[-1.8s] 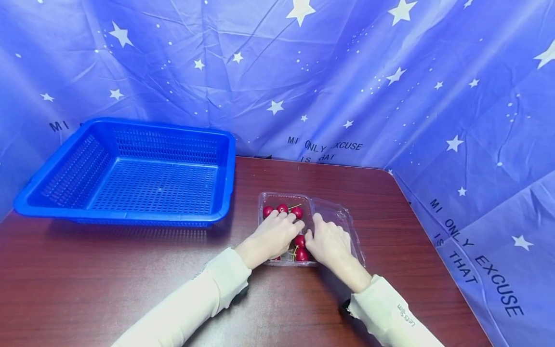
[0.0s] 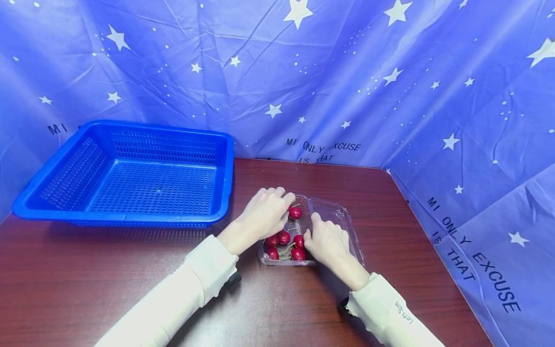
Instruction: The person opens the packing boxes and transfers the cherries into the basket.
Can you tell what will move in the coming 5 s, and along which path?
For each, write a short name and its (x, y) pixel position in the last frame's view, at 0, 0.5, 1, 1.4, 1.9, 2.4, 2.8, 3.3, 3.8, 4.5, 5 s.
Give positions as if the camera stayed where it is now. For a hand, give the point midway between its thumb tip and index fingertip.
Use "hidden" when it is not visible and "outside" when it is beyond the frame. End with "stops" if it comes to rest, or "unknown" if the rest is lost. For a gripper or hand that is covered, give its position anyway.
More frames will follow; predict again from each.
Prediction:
red cherry with stem: hidden (273, 180) (243, 161) (217, 151) (191, 146) (179, 155) (174, 163) (165, 169) (163, 180) (160, 195) (160, 195)
left hand: (296, 206) (280, 180) (255, 162) (228, 150) (202, 145) (188, 155) (181, 165) (169, 174) (165, 178) (164, 174) (165, 169)

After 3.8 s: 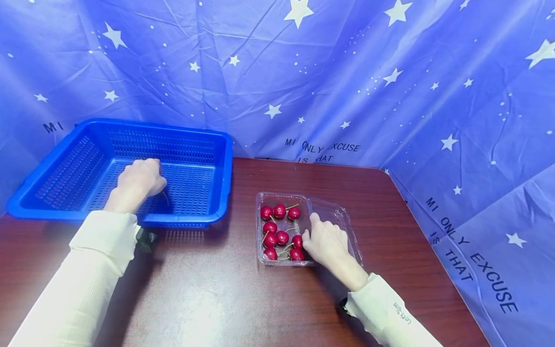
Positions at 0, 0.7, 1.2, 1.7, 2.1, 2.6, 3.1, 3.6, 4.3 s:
red cherry with stem: (161, 180) (158, 196) stops
left hand: (163, 178) (162, 174) (163, 169) (184, 161) (208, 158) (239, 169) (272, 193) (289, 209) (295, 217)

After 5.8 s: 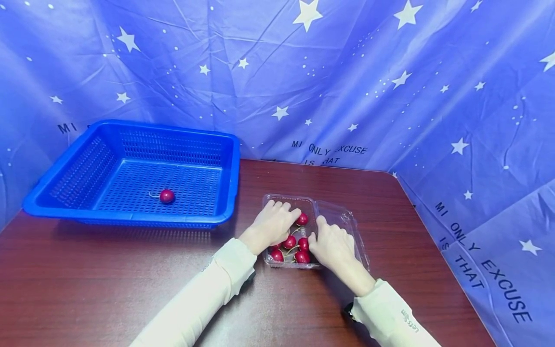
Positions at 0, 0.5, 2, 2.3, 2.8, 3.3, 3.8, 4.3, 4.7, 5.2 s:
red cherry with stem: hidden hidden hidden (292, 191) (262, 169) (238, 158) (212, 145) (181, 149) (161, 156) (152, 162)
left hand: (299, 223) (300, 221) (305, 201) (301, 191) (274, 171) (250, 159) (222, 147) (192, 150) (171, 157) (158, 164)

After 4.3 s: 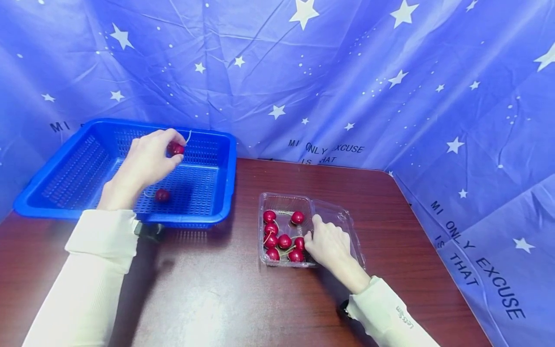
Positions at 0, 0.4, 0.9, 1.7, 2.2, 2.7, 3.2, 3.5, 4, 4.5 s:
red cherry with stem: (176, 148) (156, 155) (147, 161) hidden hidden hidden hidden hidden hidden (139, 191)
left hand: (188, 149) (166, 156) (153, 163) (160, 176) (162, 172) (166, 162) (189, 158) (207, 162) (228, 164) (256, 171)

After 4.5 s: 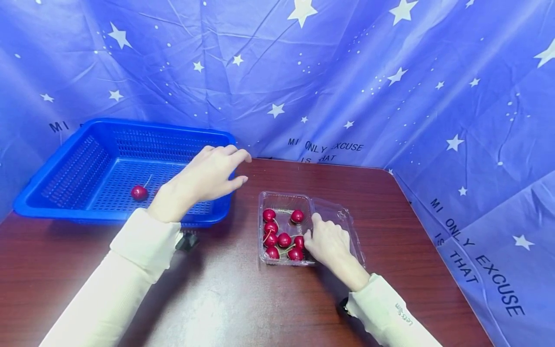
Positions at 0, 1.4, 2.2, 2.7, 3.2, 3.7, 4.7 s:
left hand: (255, 170) (291, 228) (289, 234) (291, 234) (291, 237) (291, 237) (298, 233)

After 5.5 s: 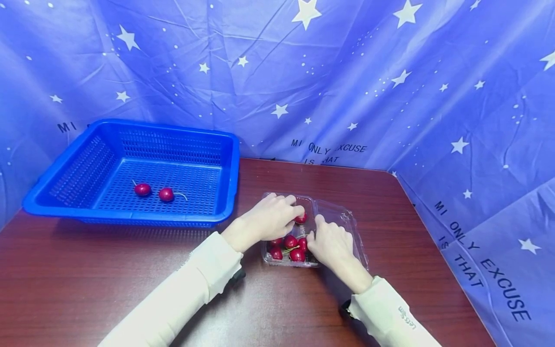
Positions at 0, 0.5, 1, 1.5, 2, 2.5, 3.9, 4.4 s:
red cherry with stem: hidden hidden (283, 192) (261, 176) (238, 169) (219, 165) (175, 164) (165, 170)
left hand: (303, 221) (304, 211) (292, 195) (273, 178) (252, 170) (231, 167) (182, 165) (170, 174)

